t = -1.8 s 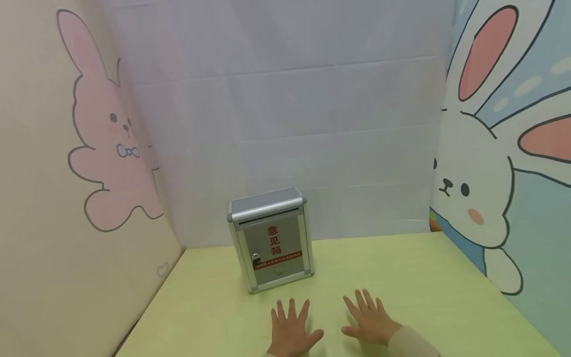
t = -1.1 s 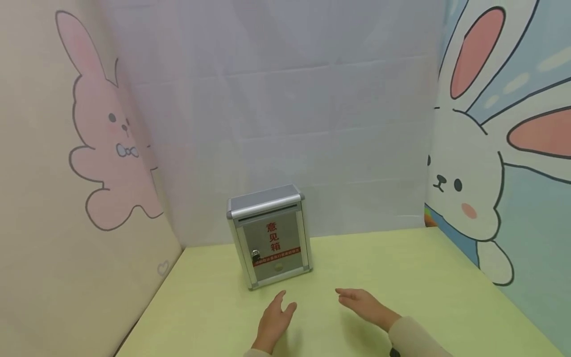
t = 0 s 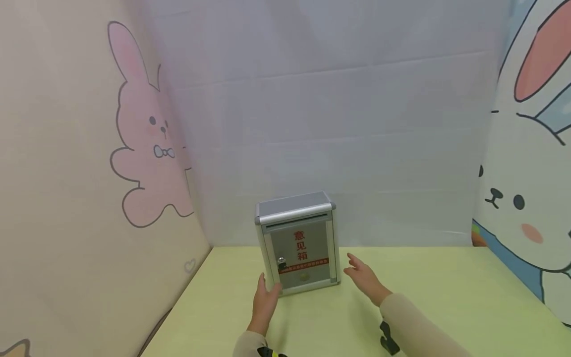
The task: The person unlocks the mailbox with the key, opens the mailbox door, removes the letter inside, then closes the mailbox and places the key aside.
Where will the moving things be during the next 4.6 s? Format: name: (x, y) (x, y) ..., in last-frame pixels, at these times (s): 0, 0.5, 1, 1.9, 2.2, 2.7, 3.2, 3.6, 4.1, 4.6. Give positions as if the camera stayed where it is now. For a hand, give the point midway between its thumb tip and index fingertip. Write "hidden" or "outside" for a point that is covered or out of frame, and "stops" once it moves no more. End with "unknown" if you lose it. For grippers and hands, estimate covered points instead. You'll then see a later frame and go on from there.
silver metal mailbox: (299, 246) (299, 246) (298, 245) (315, 253) (326, 256) (348, 268) (362, 274) stops
small black-headed key: (282, 265) (282, 265) (282, 265) (282, 265) (282, 265) (282, 265) (282, 265) (282, 265) (282, 265) (339, 300)
left hand: (269, 278) (270, 268) (271, 265) (283, 270) (291, 272) (307, 286) (316, 293) stops
right hand: (345, 261) (336, 250) (335, 249) (356, 263) (369, 266) (395, 277) (412, 287) (418, 288) (377, 293) (338, 305)

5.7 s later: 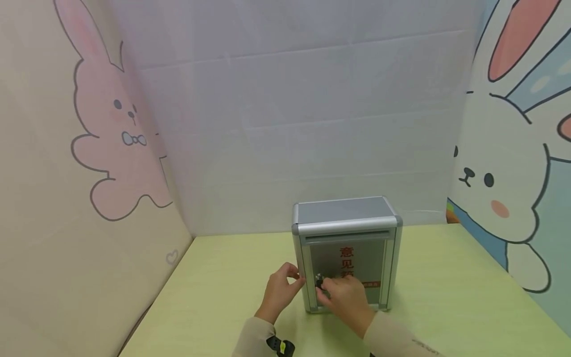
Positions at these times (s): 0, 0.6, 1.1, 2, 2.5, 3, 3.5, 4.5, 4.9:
small black-headed key: (319, 283) (321, 281) (322, 280) (324, 283) (324, 284) (326, 286) (328, 289) (329, 296) (328, 297)
right hand: (321, 291) (322, 289) (323, 294) (324, 295) (324, 297) (324, 299) (325, 301) (329, 309) (330, 310)

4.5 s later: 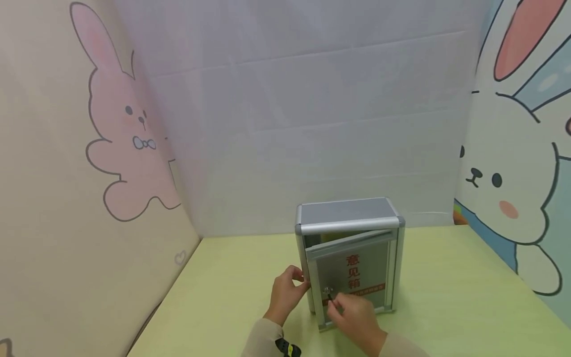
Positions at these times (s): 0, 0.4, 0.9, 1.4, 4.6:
small black-headed key: (329, 295) (330, 296) (331, 300) (333, 302) (336, 306)
left hand: (305, 281) (305, 280) (305, 279) (305, 280) (332, 257)
right hand: (332, 309) (333, 310) (335, 313) (336, 315) (341, 321)

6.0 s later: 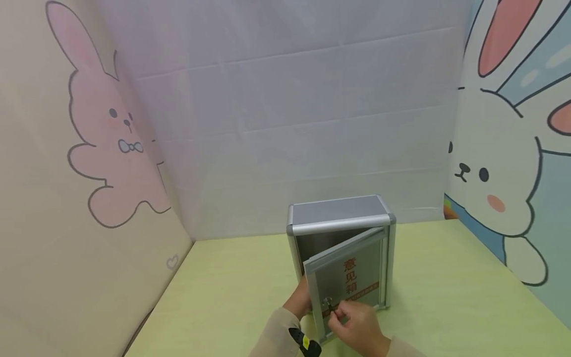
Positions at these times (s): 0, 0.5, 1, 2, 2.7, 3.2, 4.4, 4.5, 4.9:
stack of yellow and pink envelopes: hidden hidden hidden (305, 269) (296, 289) (291, 294) (284, 304) (283, 305) (279, 309)

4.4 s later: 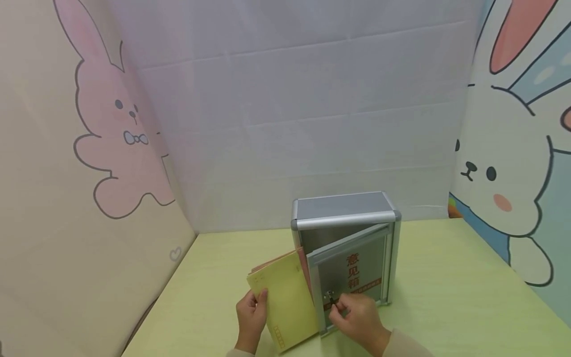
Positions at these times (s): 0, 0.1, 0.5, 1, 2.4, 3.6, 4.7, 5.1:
stack of yellow and pink envelopes: (286, 298) (286, 300) (281, 304) (279, 300) (275, 307) (276, 315) stops
left hand: (265, 291) (264, 292) (258, 293) (256, 288) (247, 294) (247, 305) (243, 312) (242, 313)

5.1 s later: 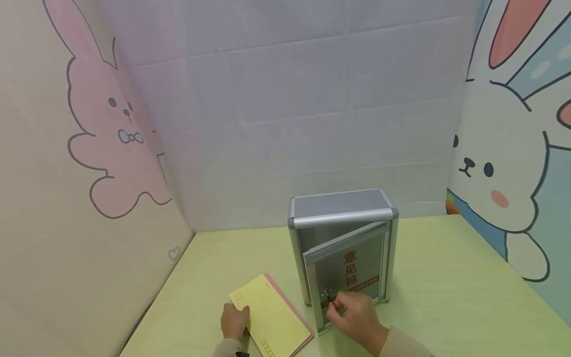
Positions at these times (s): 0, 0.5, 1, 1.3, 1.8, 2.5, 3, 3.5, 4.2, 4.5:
small black-headed key: (329, 297) (329, 296) (329, 297) (329, 296) (328, 296) (328, 296) (328, 294) (326, 291) (325, 288) (324, 286)
left hand: (239, 312) (238, 313) (239, 312) (237, 304) (242, 286) (283, 269) (295, 263) stops
right hand: (334, 311) (334, 311) (334, 310) (333, 311) (333, 311) (332, 310) (332, 309) (329, 305) (327, 301) (326, 301)

